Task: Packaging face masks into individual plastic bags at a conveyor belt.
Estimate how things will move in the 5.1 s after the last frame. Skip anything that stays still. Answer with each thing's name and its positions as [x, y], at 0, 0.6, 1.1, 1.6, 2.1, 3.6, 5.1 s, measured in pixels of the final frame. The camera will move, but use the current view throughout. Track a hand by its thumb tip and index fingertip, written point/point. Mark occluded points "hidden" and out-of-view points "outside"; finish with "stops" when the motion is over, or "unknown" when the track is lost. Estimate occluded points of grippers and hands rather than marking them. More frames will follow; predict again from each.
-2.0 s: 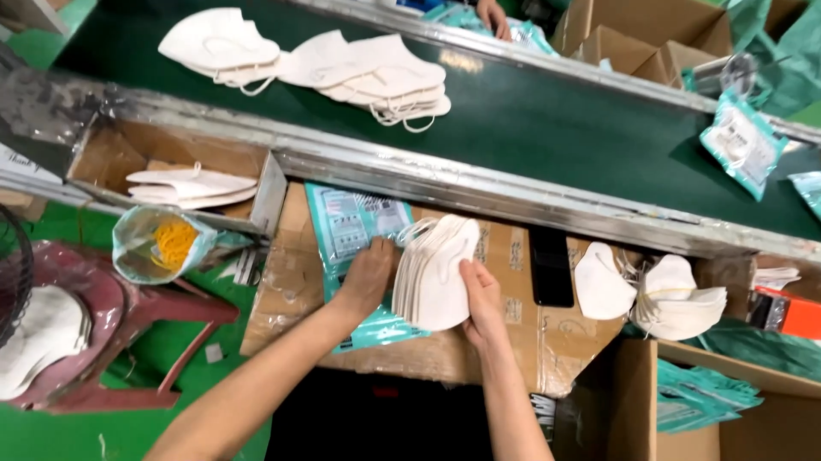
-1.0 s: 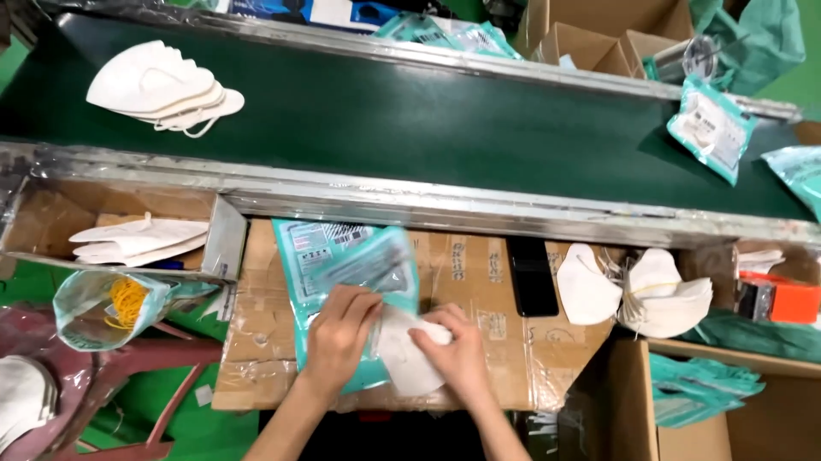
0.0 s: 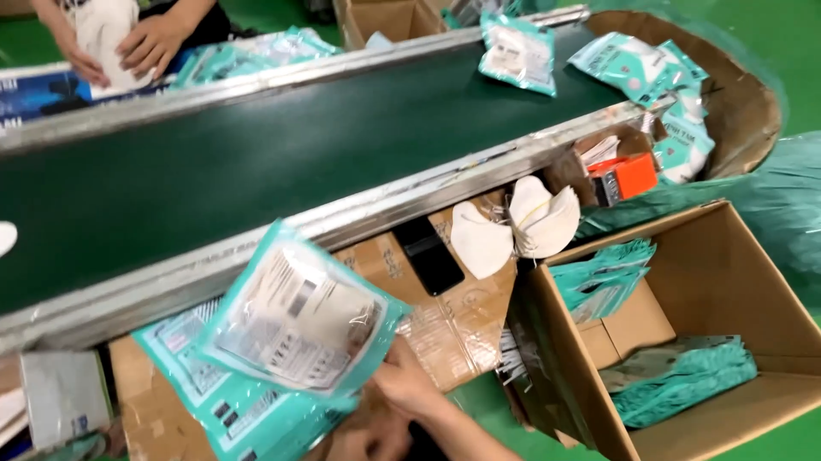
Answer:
stack of white face masks: [327, 327] [351, 395] [358, 433] hidden hidden hidden hidden
teal plastic mask bag: [301, 314] [331, 383] [357, 417] [383, 313] [440, 173] stops
stack of white face masks: [6, 237] [6, 237] [6, 237] [6, 237] [105, 203] [392, 318] [313, 335]
teal plastic mask bag: hidden hidden hidden hidden [185, 389] [209, 378] [272, 350]
left hand: [383, 429]/[369, 401] [290, 403]/[289, 387] [301, 416]/[297, 409] [297, 387]/[249, 353] [152, 229]/[144, 204] [251, 402]/[250, 383] [334, 410]/[328, 386]
right hand: [360, 356]/[354, 353] [379, 348]/[376, 337] [380, 361]/[379, 359] [397, 305]/[407, 297] [352, 351]/[338, 327] [401, 320]/[393, 310] [352, 379]/[343, 362]

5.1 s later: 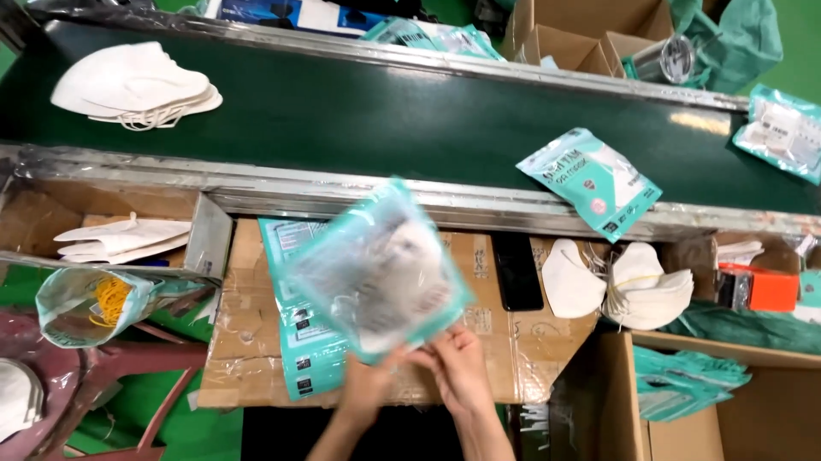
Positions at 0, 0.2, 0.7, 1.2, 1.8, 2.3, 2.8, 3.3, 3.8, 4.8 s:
stack of white face masks: [398, 282] [421, 289] [445, 344] [458, 360] hidden hidden hidden hidden hidden hidden
teal plastic mask bag: [378, 271] [406, 277] [427, 332] [437, 355] [594, 170] [631, 155] stops
stack of white face masks: [135, 85] [135, 85] [135, 85] [135, 85] [135, 85] [383, 190] [487, 317] [479, 316] [372, 313] [413, 315]
teal plastic mask bag: hidden hidden hidden [335, 273] [335, 273] [335, 273] [335, 273] [335, 273] [309, 277] [366, 276]
left hand: [405, 347]/[404, 325] [436, 397]/[443, 375] [383, 326]/[380, 311] [400, 331]/[397, 323] [329, 210]/[282, 147] [394, 225]/[409, 195] [472, 350]/[454, 263] [452, 335]/[436, 281] [335, 308]/[339, 296] [387, 317]/[373, 303]
right hand: [430, 328]/[424, 312] [436, 323]/[435, 313] [484, 310]/[497, 289] [471, 322]/[473, 317] [542, 234]/[580, 201] [479, 296]/[495, 256] [469, 345]/[511, 284] [494, 325]/[497, 302] [401, 295]/[400, 282] [429, 313]/[436, 288]

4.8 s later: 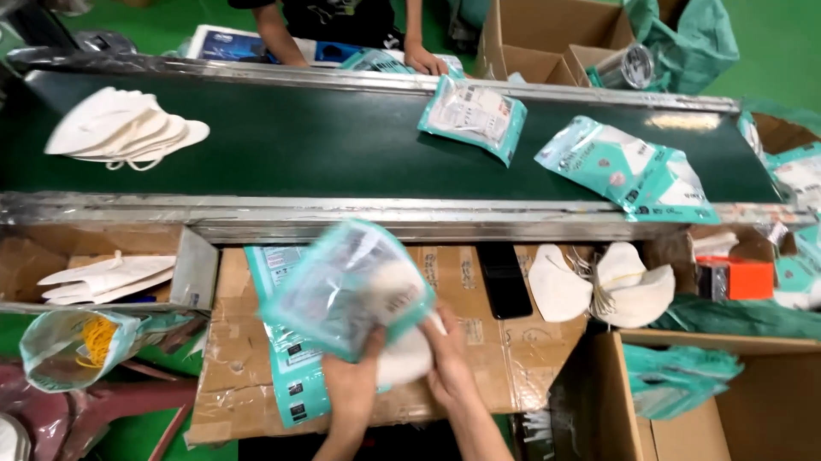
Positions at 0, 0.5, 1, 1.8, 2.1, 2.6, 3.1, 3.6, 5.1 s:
stack of white face masks: [400, 327] [403, 311] [439, 360] hidden hidden hidden hidden hidden hidden
teal plastic mask bag: [349, 289] [391, 313] [423, 361] [436, 282] [521, 169] [595, 174] stops
stack of white face masks: [123, 128] [123, 128] [123, 128] [123, 128] [123, 128] [296, 155] [463, 321] [460, 325] [415, 327]
teal plastic mask bag: hidden [309, 292] [309, 292] [309, 292] [309, 292] [309, 292] [309, 292] [309, 292] [387, 265]
left hand: [376, 331]/[362, 319] [426, 387]/[429, 363] [376, 337]/[372, 325] [360, 320]/[346, 291] [271, 236]/[220, 186] [325, 188]/[332, 167] [459, 365]/[427, 278] [444, 351]/[426, 290] [352, 328]/[338, 312]
right hand: [416, 324]/[422, 299] [428, 339]/[429, 329] [472, 325]/[471, 314] [456, 277]/[463, 274] [453, 263]/[468, 233] [452, 311]/[457, 287] [463, 353]/[476, 311] [474, 342]/[479, 312] [419, 315]/[432, 295]

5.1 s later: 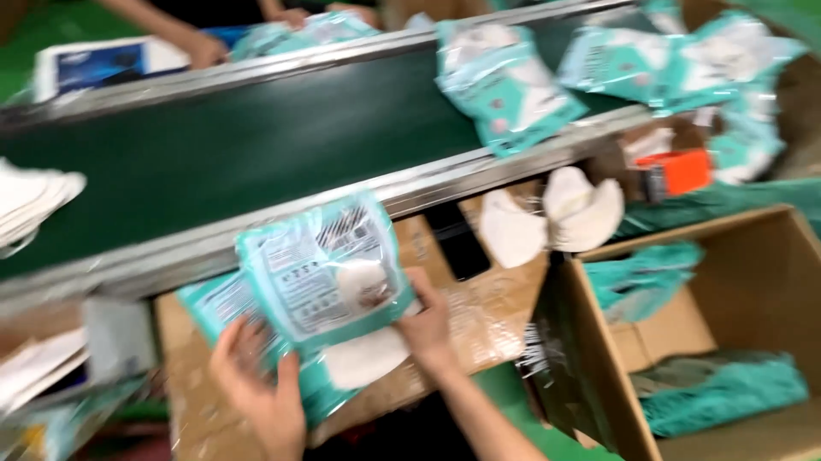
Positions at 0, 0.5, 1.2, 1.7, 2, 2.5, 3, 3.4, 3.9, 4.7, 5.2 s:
stack of white face masks: [369, 327] [338, 301] [364, 392] outside outside outside [328, 432] [304, 380] [489, 122] stops
teal plastic mask bag: [327, 269] [320, 286] [371, 367] [405, 414] outside outside outside [301, 364] [491, 122] stops
pile of empty teal bags: [250, 333] [250, 333] [250, 333] [250, 333] [250, 333] [250, 333] [250, 333] [250, 333] [305, 339] [276, 346] [293, 364]
left hand: [306, 347]/[287, 335] [359, 343]/[351, 328] [326, 373]/[321, 359] [352, 437]/[340, 431] outside outside outside [210, 389]/[200, 371] [243, 339]/[228, 330] [205, 371]/[208, 360] [242, 390]/[234, 384]
right hand: [373, 311]/[380, 287] [379, 338]/[371, 320] [431, 317]/[429, 299] [446, 362]/[450, 356] outside outside outside [337, 356]/[330, 309] [350, 307]/[357, 276] [367, 319]/[366, 300] [346, 329]/[339, 321]

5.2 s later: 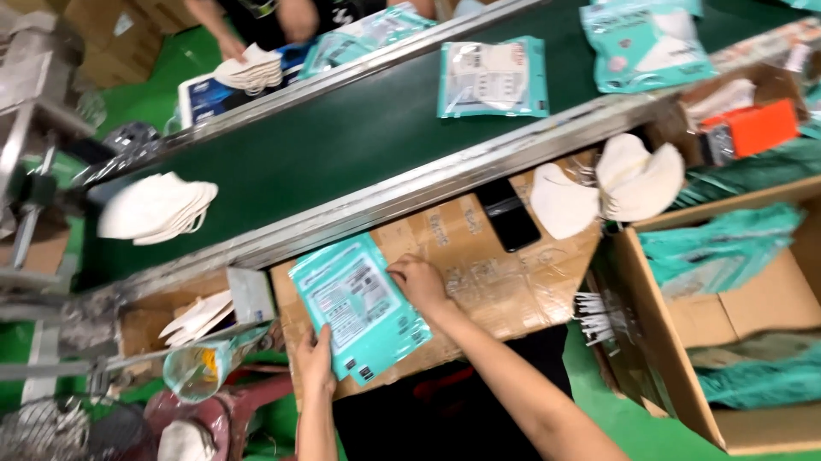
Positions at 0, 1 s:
pile of empty teal bags: [359, 307] [348, 377]
left hand: [323, 327]/[318, 323] [320, 397]/[326, 374]
right hand: [393, 275]/[387, 269] [187, 287]/[169, 280]

